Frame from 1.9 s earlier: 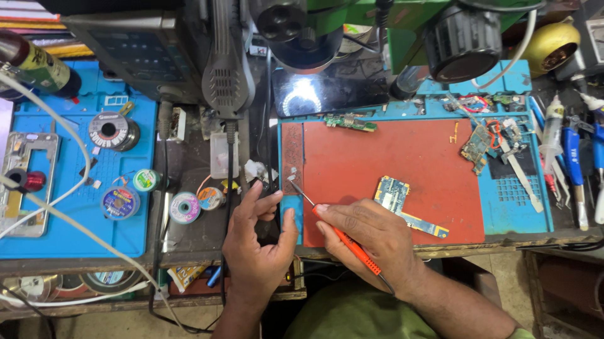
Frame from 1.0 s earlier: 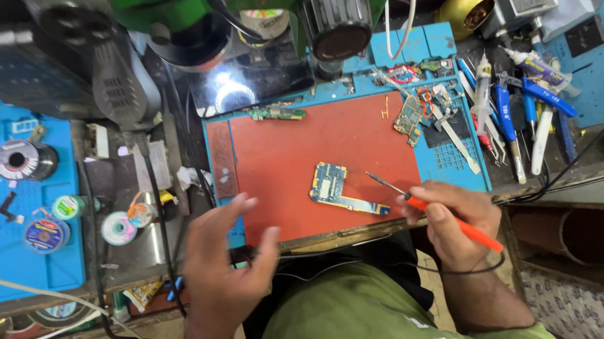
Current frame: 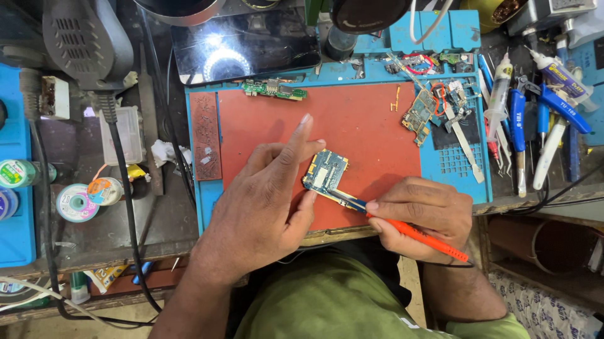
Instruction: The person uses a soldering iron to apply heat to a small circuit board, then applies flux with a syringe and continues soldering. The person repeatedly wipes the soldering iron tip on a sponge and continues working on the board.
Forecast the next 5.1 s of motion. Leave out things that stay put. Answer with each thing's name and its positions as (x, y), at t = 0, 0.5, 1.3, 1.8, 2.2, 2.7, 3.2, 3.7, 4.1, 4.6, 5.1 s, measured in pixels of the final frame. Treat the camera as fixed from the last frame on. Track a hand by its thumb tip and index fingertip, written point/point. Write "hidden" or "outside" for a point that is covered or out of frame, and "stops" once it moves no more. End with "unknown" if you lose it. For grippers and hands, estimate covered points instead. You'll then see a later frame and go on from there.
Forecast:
orange-handled soldering iron: (402, 227) (401, 227) (402, 225) (404, 219) (406, 219) (407, 218) (405, 221) (407, 218) (405, 220) (407, 215) (409, 213)
right hand: (372, 216)/(374, 202) (370, 216)/(372, 202) (372, 214)/(374, 198) (373, 211)/(373, 194) (375, 210)/(374, 192) (374, 209)/(375, 192) (375, 209)/(375, 193) (377, 210)/(375, 194) (375, 210)/(375, 194) (376, 205)/(378, 190) (378, 201)/(380, 188)

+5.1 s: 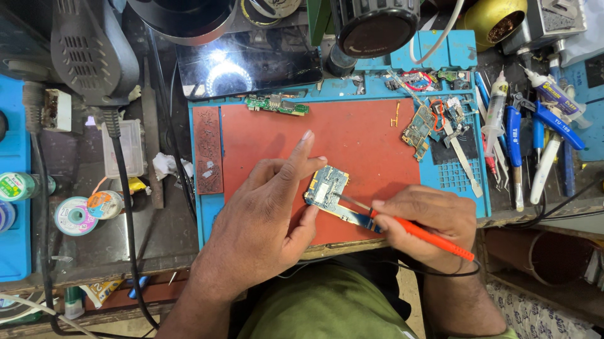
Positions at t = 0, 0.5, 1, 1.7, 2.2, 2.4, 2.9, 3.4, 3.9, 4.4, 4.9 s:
orange-handled soldering iron: (410, 228) (412, 218) (410, 223) (413, 220) (410, 227) (411, 226) (412, 224) (410, 227) (442, 227) (290, 244) (274, 239)
left hand: (313, 213)/(305, 132) (314, 213)/(306, 132) (313, 212)/(306, 133) (314, 212)/(306, 133) (314, 212)/(305, 133) (314, 212)/(307, 134) (313, 213)/(308, 135) (315, 211)/(310, 131) (256, 221)/(249, 189) (219, 210)/(184, 174) (223, 209)/(180, 171)
right hand: (379, 215)/(381, 202) (382, 211)/(383, 195) (381, 210)/(381, 195) (382, 212)/(382, 197) (378, 221)/(377, 204) (379, 220)/(380, 205) (380, 219)/(381, 205) (382, 214)/(383, 199) (420, 210)/(425, 201) (269, 229)/(263, 209) (255, 230)/(245, 207)

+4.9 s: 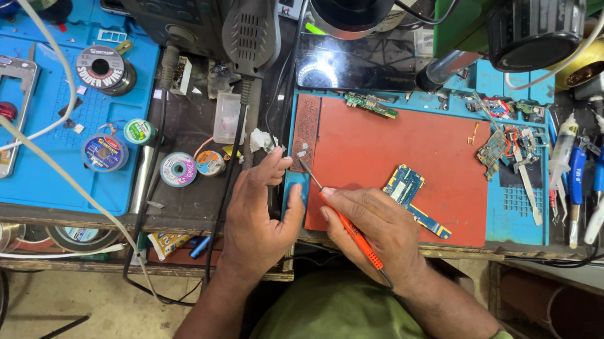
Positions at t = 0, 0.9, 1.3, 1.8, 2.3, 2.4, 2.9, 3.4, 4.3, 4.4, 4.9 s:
orange-handled soldering iron: (346, 224) (348, 220) (345, 222) (348, 219) (411, 258) (455, 264) (473, 243) (469, 243) (471, 242) (470, 245) (469, 250)
left hand: (297, 190)/(276, 147) (296, 190)/(275, 149) (296, 192)/(275, 148) (296, 190)/(274, 148) (291, 191)/(272, 155) (296, 192)/(284, 158) (384, 213)/(397, 136) (382, 210)/(393, 135) stops
right hand: (327, 214)/(327, 190) (329, 210)/(330, 188) (327, 213)/(327, 189) (330, 210)/(331, 188) (395, 240)/(401, 223) (436, 245)/(440, 226) (437, 228)/(450, 214) (432, 228)/(445, 213) (433, 230)/(444, 214) (433, 230)/(444, 214) (431, 233)/(444, 220)

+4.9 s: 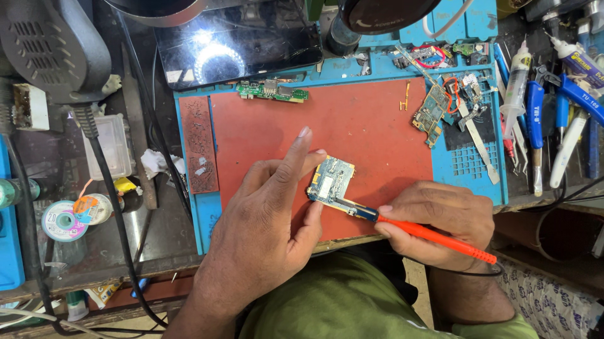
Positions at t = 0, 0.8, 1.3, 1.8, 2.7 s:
orange-handled soldering iron: (419, 232) (425, 215) stops
right hand: (379, 219)/(389, 203) (385, 206)/(394, 193) (386, 203)/(395, 190) (387, 204)/(395, 191) (390, 203)/(401, 185)

